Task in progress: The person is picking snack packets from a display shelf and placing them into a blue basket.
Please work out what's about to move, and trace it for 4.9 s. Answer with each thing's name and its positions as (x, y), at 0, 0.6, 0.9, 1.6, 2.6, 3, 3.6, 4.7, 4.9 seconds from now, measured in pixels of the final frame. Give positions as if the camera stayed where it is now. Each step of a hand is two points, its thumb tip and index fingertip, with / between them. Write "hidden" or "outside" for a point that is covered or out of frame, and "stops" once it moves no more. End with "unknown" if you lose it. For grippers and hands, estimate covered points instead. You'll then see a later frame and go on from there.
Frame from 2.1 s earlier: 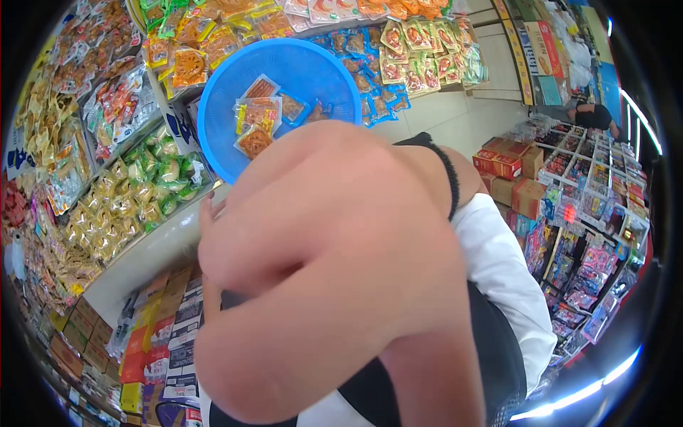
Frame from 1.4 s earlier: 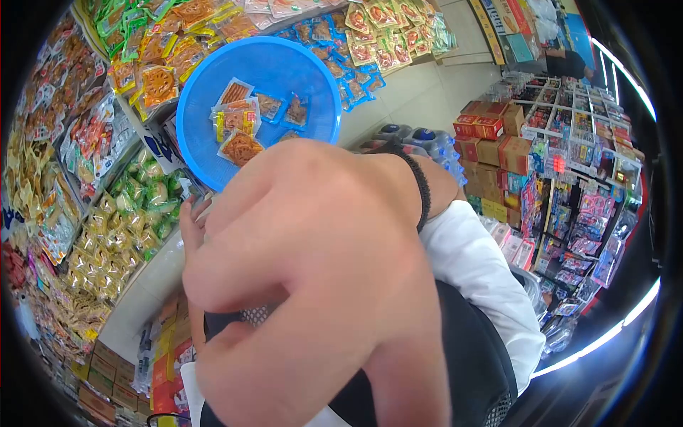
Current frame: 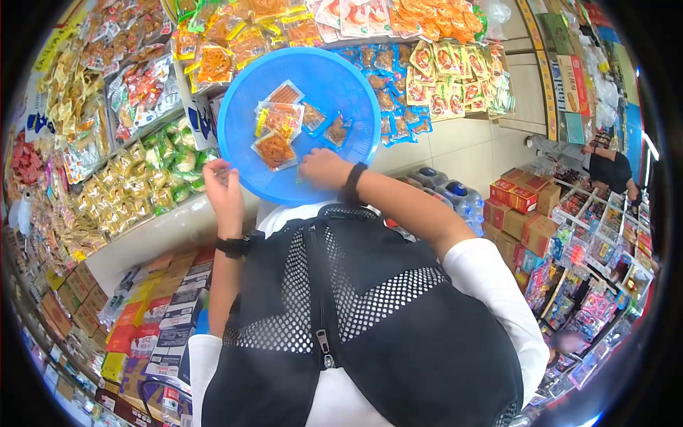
green snack packet: hidden (293, 160) (335, 135) (364, 158) (397, 128) (423, 124) (429, 124) (428, 116) (415, 112)
yellow lotus root snack packet: (274, 149) (274, 149) (274, 149) (274, 149) (274, 149) (274, 149) (274, 149) (274, 124) (283, 124)
yellow-edged orange snack packet: (279, 120) (279, 120) (279, 120) (279, 120) (279, 120) (279, 120) (279, 120) (283, 117) (291, 109)
left hand: (233, 170)/(222, 161) (248, 163)/(242, 151) (270, 150)/(267, 138) (355, 160)/(354, 146) (401, 130)/(396, 122) (422, 131)/(418, 119) (314, 145)/(294, 129) (290, 144)/(268, 111) (293, 135)/(273, 108)
right hand: (311, 178)/(308, 170) (301, 164)/(301, 164) (344, 129)/(340, 126) (371, 161)/(372, 153) (405, 129)/(391, 126) (420, 132)/(407, 130) (435, 125)/(423, 128) (435, 126)/(424, 127) (425, 120)/(415, 117)

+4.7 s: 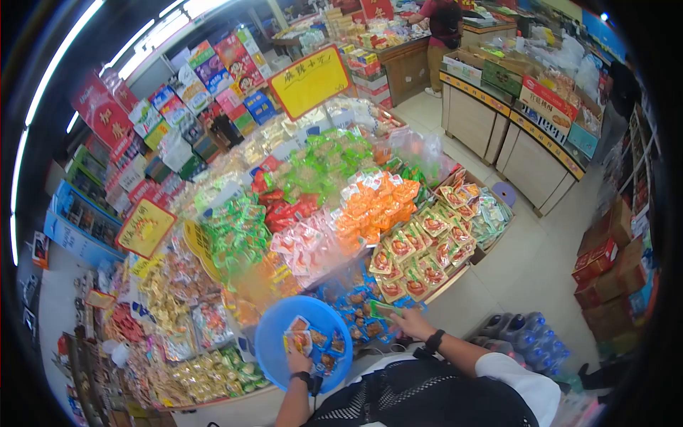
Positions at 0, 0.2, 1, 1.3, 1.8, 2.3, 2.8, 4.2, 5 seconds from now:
green snack packet: (385, 311) (372, 314) (334, 293) (319, 297) hidden hidden hidden hidden hidden
yellow lotus root snack packet: (296, 345) (298, 345) (278, 356) (278, 359) (259, 362) (264, 364) (265, 347) (290, 344) (310, 340)
yellow-edged orange snack packet: (300, 339) (301, 335) (278, 343) (276, 343) (255, 351) (259, 353) (281, 356) hidden hidden
left hand: (310, 356)/(288, 338) (307, 351)/(289, 336) (277, 358)/(264, 342) (276, 361)/(269, 349) (255, 364)/(254, 357) (258, 366)/(256, 359) (274, 362)/(272, 353) (284, 352)/(277, 343) (277, 344)/(279, 337)
right hand: (393, 316)/(388, 320) (380, 317)/(377, 316) (340, 309)/(341, 297) (326, 309)/(328, 300) (224, 280)/(224, 269) (266, 357)/(268, 354) (291, 357)/(297, 350) (272, 332)/(279, 321) (299, 343)/(302, 337)

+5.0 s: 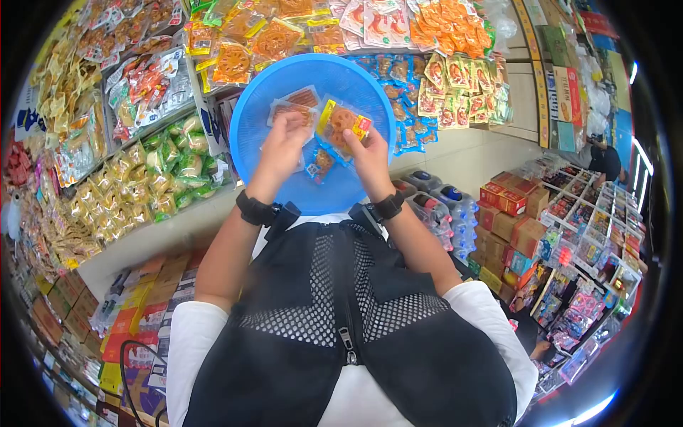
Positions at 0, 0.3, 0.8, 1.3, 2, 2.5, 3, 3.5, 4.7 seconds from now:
yellow lotus root snack packet: (343, 128) (312, 125) (229, 68) stops
blue snack packet: (348, 144) (348, 144) (348, 144) (340, 146) (324, 167) (359, 164) (414, 99) (401, 99) (417, 110)
blue snack packet: (320, 163) (320, 163) (320, 163) (320, 163) (320, 163) (320, 163) (329, 160) (333, 156) (389, 143)
left hand: (307, 127)/(301, 114) (310, 114)/(323, 110) (253, 75)/(241, 59) (299, 135)/(295, 120) (304, 159)/(291, 141) (326, 170)/(322, 152) (330, 176)/(325, 161) (348, 161)/(341, 159) (336, 128)/(344, 108)
right hand: (346, 132)/(344, 122) (325, 158)/(325, 132) (357, 158)/(357, 152) (350, 158)/(356, 133) (336, 189)/(336, 166) (361, 181)/(361, 164) (424, 113)/(419, 98) (419, 98)/(412, 99) (413, 144)/(403, 136)

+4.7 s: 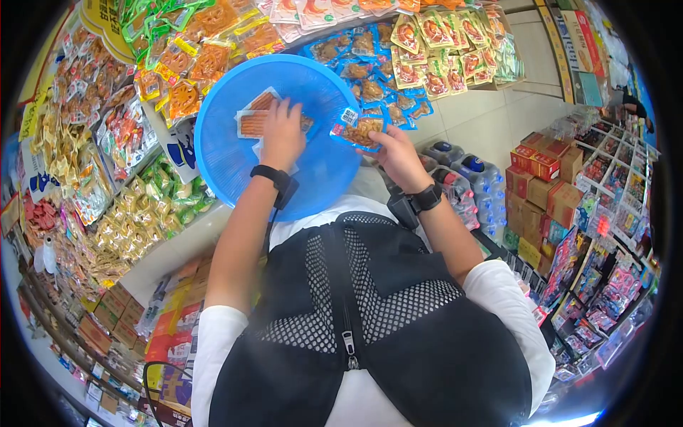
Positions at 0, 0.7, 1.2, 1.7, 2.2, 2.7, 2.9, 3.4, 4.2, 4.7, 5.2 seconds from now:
blue plastic basket: (280, 137) (280, 137) (280, 137) (280, 137) (280, 137) (280, 137) (280, 137) (280, 137) (280, 137) (281, 138) (311, 116)
blue snack packet: (360, 130) (355, 51) (355, 51) (355, 51) (355, 51) (355, 51) (355, 51) hidden hidden hidden hidden
blue snack packet: (305, 124) (294, 130) (361, 116) (384, 88) (382, 39) (382, 39) (382, 39) (382, 39) (382, 39) (382, 39) hidden
clear packet of orange sticks: (253, 125) (253, 125) (253, 125) (265, 133) (258, 131) (237, 131) (224, 153) (225, 168) (259, 173) (292, 173) (355, 138)
left hand: (296, 128)/(299, 106) (301, 134)/(306, 122) (370, 125)/(392, 113) (282, 148)/(257, 132) (278, 139)/(256, 116) (229, 137)/(231, 128) (216, 154)/(219, 147) (201, 166)/(216, 158) (232, 185)/(222, 169) (245, 190)/(236, 176) (271, 176)/(256, 155)
right hand: (371, 131)/(361, 124) (405, 77)/(391, 73) (394, 104)/(378, 101) (403, 86)/(398, 81) (399, 87)/(388, 82) (315, 127)/(313, 114) (261, 160)/(264, 140) (251, 180)/(239, 162) (276, 179)/(281, 172) (303, 185)/(312, 177) (364, 153)/(372, 147)

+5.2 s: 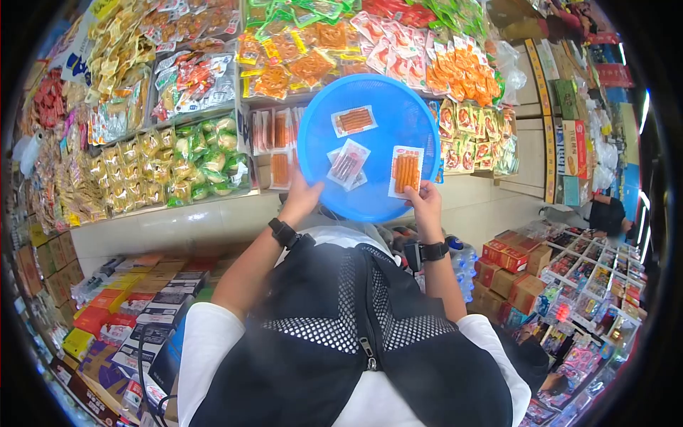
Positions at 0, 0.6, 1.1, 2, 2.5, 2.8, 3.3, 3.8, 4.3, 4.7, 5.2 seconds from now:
clear packet of orange sticks: (406, 172) (400, 183) (289, 176) (284, 163) (281, 167) (281, 167) hidden hidden hidden hidden hidden
clear packet of orange sticks: (348, 162) (348, 162) (348, 162) (348, 162) (348, 162) (357, 160) (346, 153) (372, 155) (398, 176) (437, 173) (437, 182)
clear packet of orange sticks: (353, 176) (353, 176) (353, 176) (353, 176) (353, 176) (353, 176) (352, 172) (377, 141) (374, 159) (326, 170) (278, 166)
left hand: (321, 181)/(314, 159) (333, 181)/(320, 167) (245, 190)/(248, 188) (197, 198)/(201, 198) (224, 187)/(229, 186) (250, 184)/(254, 184) (309, 196)/(307, 193) (382, 171)/(371, 147) (381, 168)/(379, 160) (321, 162)/(334, 163) (272, 154)/(280, 156)
right hand: (407, 186)/(412, 184) (400, 198)/(402, 192) (297, 194)/(294, 184) (281, 179)/(279, 165) (332, 166)/(340, 163) (361, 167)/(383, 167) (347, 158)/(354, 158) (379, 168)/(372, 154) (407, 170)/(394, 164) (439, 155)/(415, 161) (449, 165)/(420, 163)

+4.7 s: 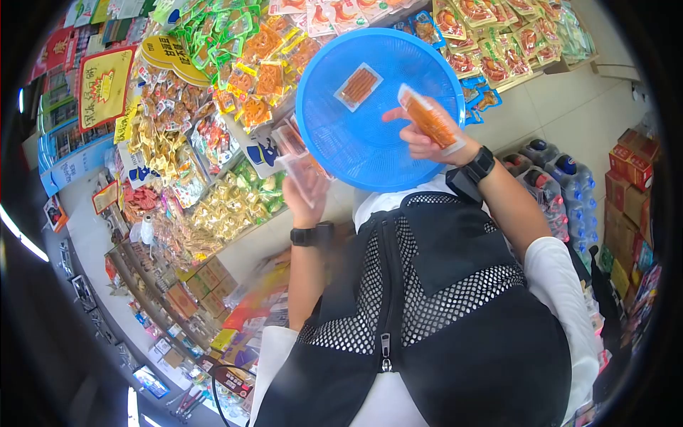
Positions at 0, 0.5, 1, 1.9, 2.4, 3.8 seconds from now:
blue plastic basket: (380, 110) (380, 110) (380, 110) (380, 110) (365, 116) (337, 133)
clear packet of orange sticks: (430, 120) (444, 127) (443, 142) (422, 158) (334, 174) (303, 173)
clear packet of orange sticks: (305, 177) (309, 167) (303, 154) (308, 158) (310, 163) hidden
left hand: (295, 174)/(308, 167) (296, 162)/(308, 157) (315, 155)/(305, 156) (325, 157)/(308, 150) (318, 168)/(303, 155) (280, 216)/(284, 210)
right hand: (416, 96)/(386, 122) (448, 97)/(413, 111) (445, 123)/(416, 126) (421, 137)/(404, 144) (335, 166)/(330, 162) (311, 173)/(315, 165)

